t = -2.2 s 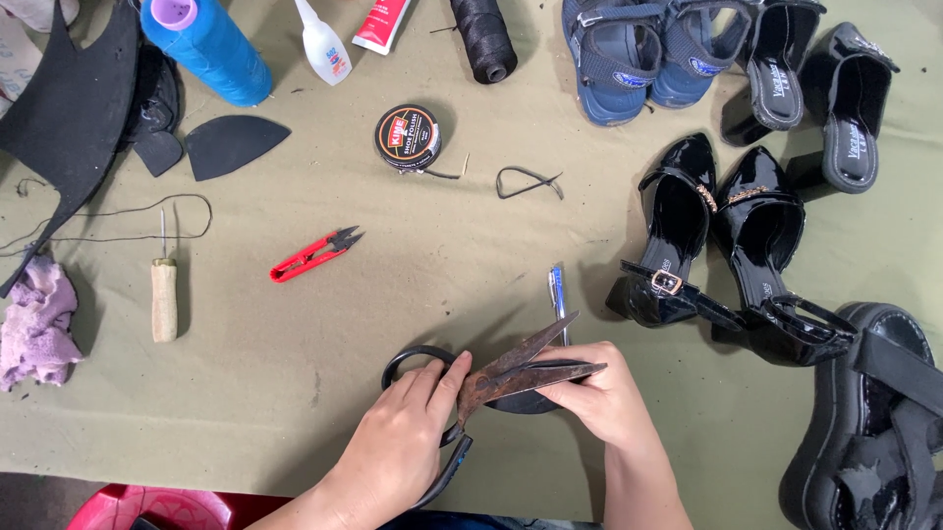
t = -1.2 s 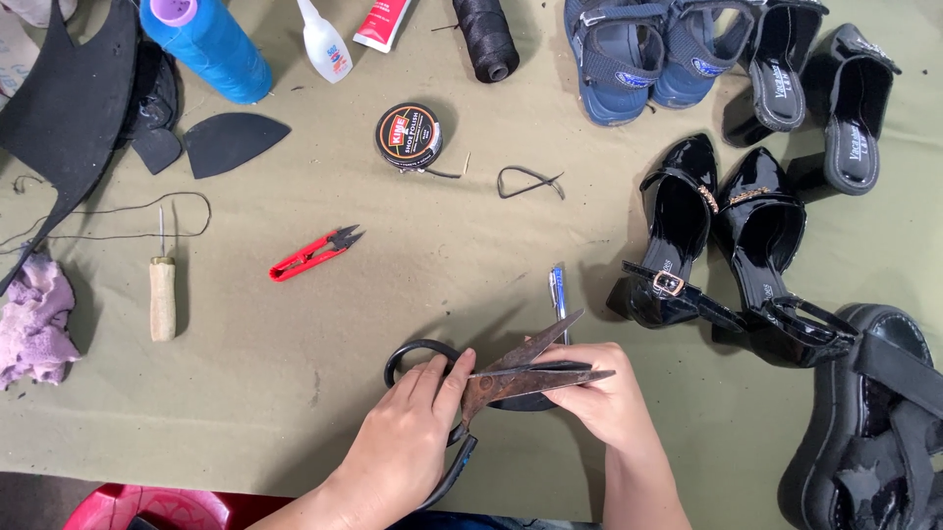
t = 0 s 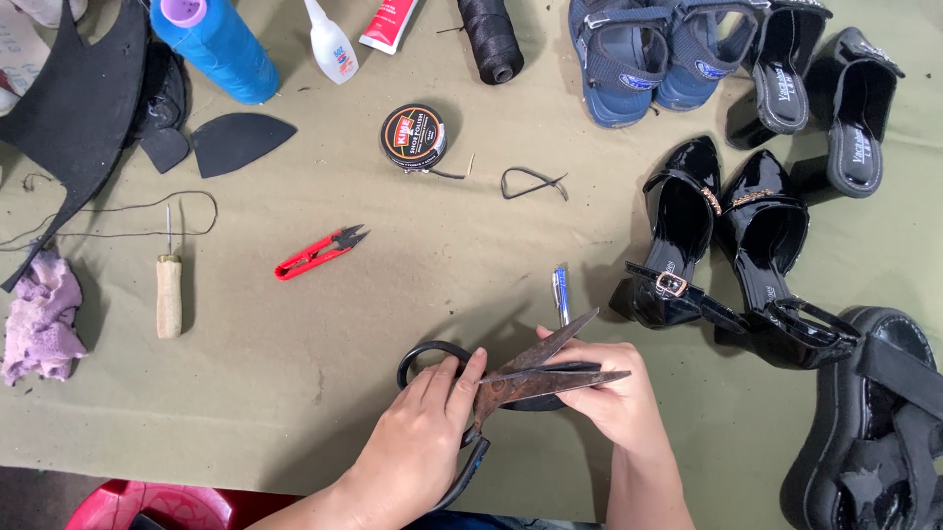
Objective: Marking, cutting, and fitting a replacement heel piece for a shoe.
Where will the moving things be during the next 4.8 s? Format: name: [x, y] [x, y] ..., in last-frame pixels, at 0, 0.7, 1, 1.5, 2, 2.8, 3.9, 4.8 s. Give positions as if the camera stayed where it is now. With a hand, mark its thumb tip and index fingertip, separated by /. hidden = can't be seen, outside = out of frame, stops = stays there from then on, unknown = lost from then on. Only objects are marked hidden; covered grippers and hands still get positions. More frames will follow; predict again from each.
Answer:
large rusty scissors with black handles: [492, 390] [493, 391] [492, 387] [495, 383] [496, 385] [499, 382] [442, 350] [365, 334]
pointed black rubber sole piece: [538, 399] [540, 399] [540, 399] [539, 398] [538, 398] [542, 398] [554, 353] [578, 303]
left hand: [435, 420]/[475, 356] [424, 425]/[472, 363] [435, 422]/[473, 352] [437, 414]/[477, 351] [428, 424]/[477, 356] [441, 416]/[479, 352] [423, 411]/[423, 322] [335, 391]/[338, 316]
right hand: [545, 381]/[536, 372] [545, 379]/[538, 369] [545, 384]/[541, 368] [544, 382]/[534, 371] [544, 376]/[537, 369] [547, 379]/[538, 366] [589, 334]/[564, 325] [636, 323]/[616, 277]

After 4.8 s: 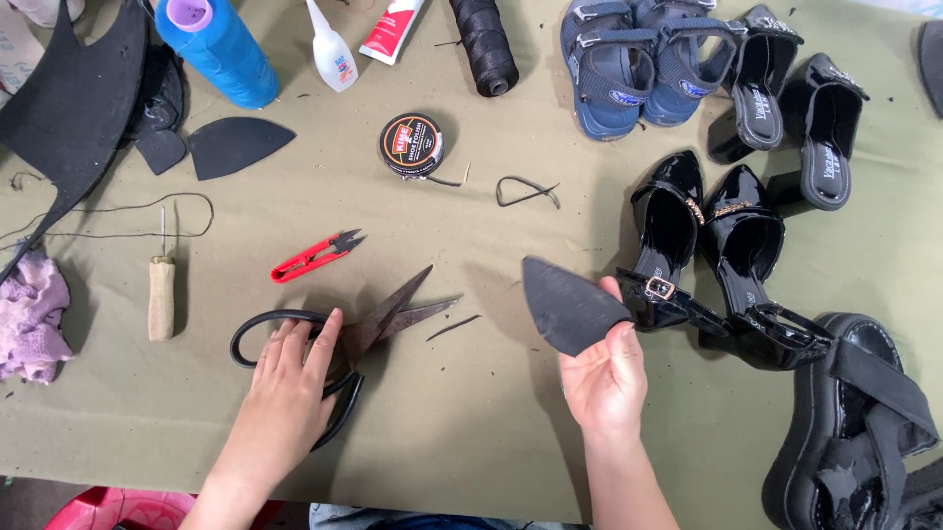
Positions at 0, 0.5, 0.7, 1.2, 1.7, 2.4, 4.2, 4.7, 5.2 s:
pointed black rubber sole piece: [569, 306] [535, 308] [507, 293] [482, 304] [455, 302] [389, 284] [344, 300] [37, 296] [685, 360]
black patent ankle-strap heeled shoe: [665, 243] [665, 243] [665, 243] [665, 243] [665, 243] [657, 259] [868, 432] [649, 353] [657, 328]
blue and silver ballpoint pen: [555, 316] [555, 316] [555, 316] [555, 316] [555, 316] [555, 316] [370, 254] [66, 276] [60, 277]
left hand: [328, 394]/[333, 318] [448, 325]/[449, 281] [485, 282]/[490, 285] [462, 288]/[473, 290] [442, 279]/[454, 275] [367, 270]/[382, 218] [350, 292]/[360, 256] [83, 296]/[24, 247] [716, 413]/[658, 273]
right hand: [624, 324]/[605, 282] [567, 339]/[566, 304] [523, 330]/[524, 300] [542, 316]/[540, 304] [719, 260]/[688, 274] [628, 227]/[712, 189] outside [765, 357]/[662, 254] [714, 367]/[641, 272]

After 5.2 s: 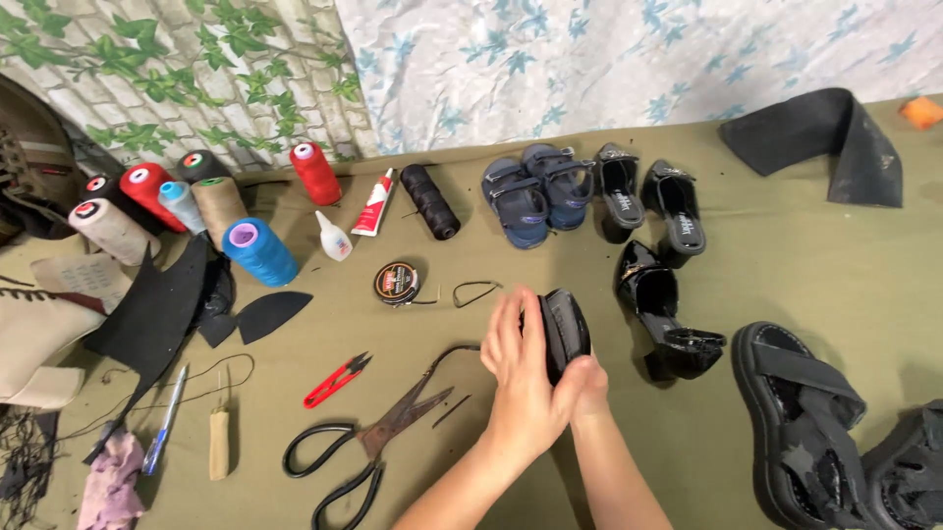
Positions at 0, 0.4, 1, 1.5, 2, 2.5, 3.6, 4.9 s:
pointed black rubber sole piece: [554, 336] [580, 333] [570, 329] [569, 330] [569, 332] [575, 340] [585, 352] [573, 371]
black patent ankle-strap heeled shoe: [567, 342] [574, 363] [562, 361] [560, 362] [560, 364] [567, 369] [576, 379] [570, 396]
left hand: [579, 360]/[526, 294] [576, 364]/[562, 300] [568, 371]/[549, 291] [573, 366]/[547, 290] [573, 369]/[547, 290] [575, 375]/[553, 297] [582, 395]/[559, 311] [547, 373]/[548, 334]
right hand: [607, 355]/[553, 312] [624, 328]/[591, 299] [609, 340]/[604, 304] [606, 346]/[598, 313] [609, 350]/[599, 318] [609, 364]/[606, 322] [614, 357]/[619, 329] [594, 389]/[622, 348]

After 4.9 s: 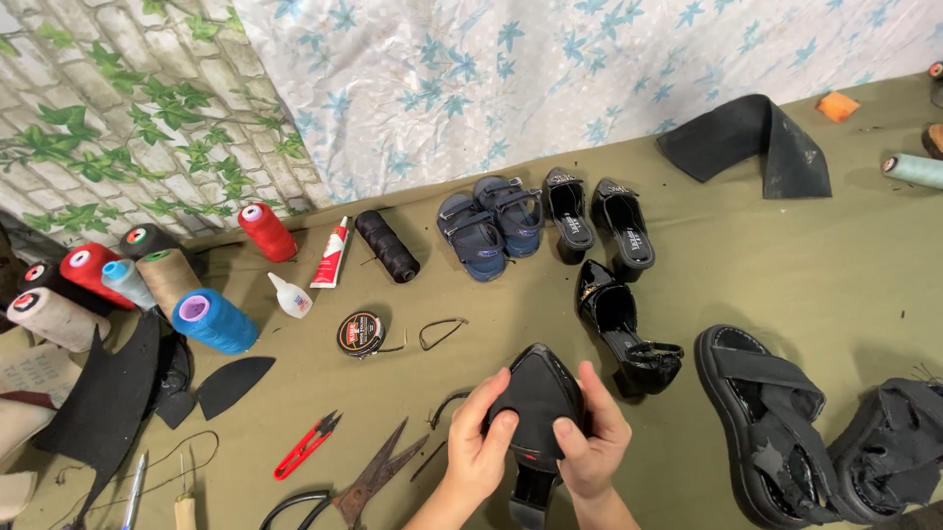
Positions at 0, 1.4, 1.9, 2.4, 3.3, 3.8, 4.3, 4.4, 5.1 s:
pointed black rubber sole piece: [536, 408] [538, 405] [544, 410] [518, 394] [471, 411] [449, 416] [434, 428] [429, 429] [425, 434]
black patent ankle-strap heeled shoe: [538, 433] [525, 429] [528, 424] [494, 410] [448, 426] [466, 449] [458, 457] [456, 457] [450, 457]
left hand: [509, 416]/[507, 375] [515, 430]/[491, 383] [532, 442]/[498, 395] [522, 430]/[484, 422] [477, 430]/[460, 386] [419, 399]/[450, 356] [418, 395]/[451, 369] [419, 392]/[449, 373] [441, 394]/[446, 379]
right hand: [561, 422]/[584, 376] [573, 408]/[569, 376] [578, 406]/[575, 373] [548, 375]/[542, 367] [502, 332]/[473, 373] [418, 334]/[408, 364] [397, 346]/[394, 379] [394, 343]/[387, 377] [408, 345]/[369, 351]

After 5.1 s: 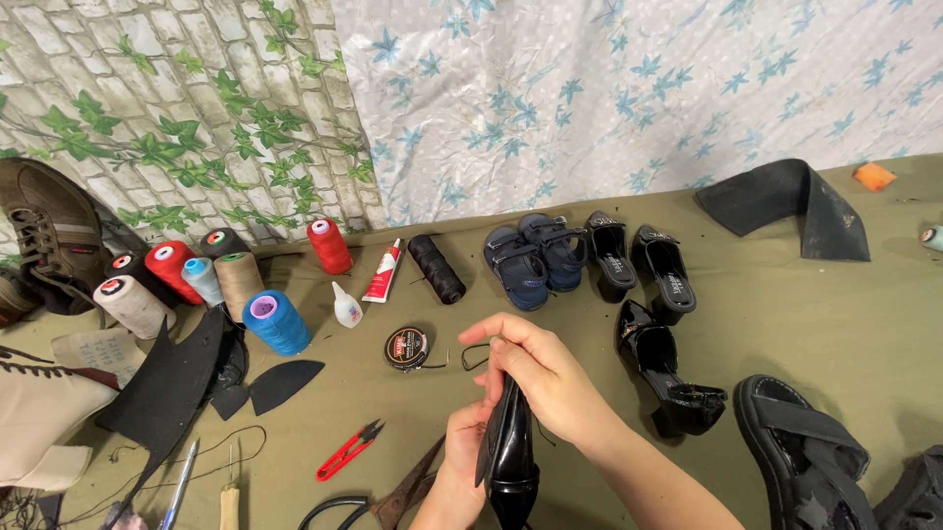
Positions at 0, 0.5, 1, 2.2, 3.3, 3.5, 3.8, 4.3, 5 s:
pointed black rubber sole piece: [491, 436] [498, 434] [506, 427] [566, 402] [549, 395] [543, 388] [540, 386] [511, 406] [523, 430]
black patent ankle-strap heeled shoe: [513, 459] [517, 457] [526, 454] [550, 437] [528, 412] [525, 408] [527, 422] [527, 440] [543, 453]
left hand: [496, 406]/[501, 392] [502, 404]/[505, 397] [501, 396]/[506, 394] [566, 426]/[518, 351] [548, 433]/[506, 375] [549, 422]/[506, 379] [529, 423]/[505, 364] [489, 420]/[512, 372] [512, 429]/[552, 405]
right hand: [497, 344]/[459, 347] [502, 341]/[494, 340] [503, 333]/[499, 333] [585, 321]/[590, 297] [567, 337]/[573, 336] [577, 325]/[548, 327] [555, 322]/[531, 310] [526, 334]/[521, 356] [553, 360]/[550, 394]

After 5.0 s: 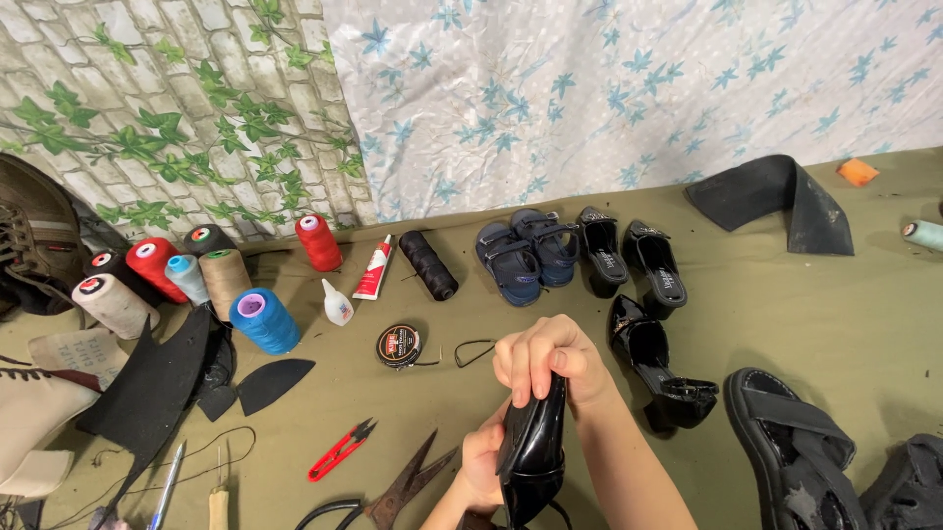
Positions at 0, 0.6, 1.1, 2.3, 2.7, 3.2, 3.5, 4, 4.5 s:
pointed black rubber sole piece: [514, 430] [526, 432] [540, 439] [538, 423] [540, 423] [544, 423] [540, 421] [541, 404] [533, 407]
black patent ankle-strap heeled shoe: [535, 452] [547, 454] [554, 461] [524, 447] [525, 448] [526, 449] [524, 447] [520, 420] [513, 420]
left hand: [503, 428]/[543, 403] [514, 433]/[545, 415] [523, 447]/[555, 402] [515, 450]/[516, 386] [515, 456]/[519, 382] [515, 459]/[523, 392] [515, 456]/[518, 391] [530, 436]/[507, 383] [523, 439]/[496, 391]
right hand: [545, 360]/[542, 393] [558, 361]/[543, 376] [600, 356]/[572, 390] [582, 413]/[561, 369] [589, 410]/[569, 377] [593, 406]/[568, 378] [587, 402]/[562, 374] [579, 375]/[575, 321] [570, 386]/[593, 354]

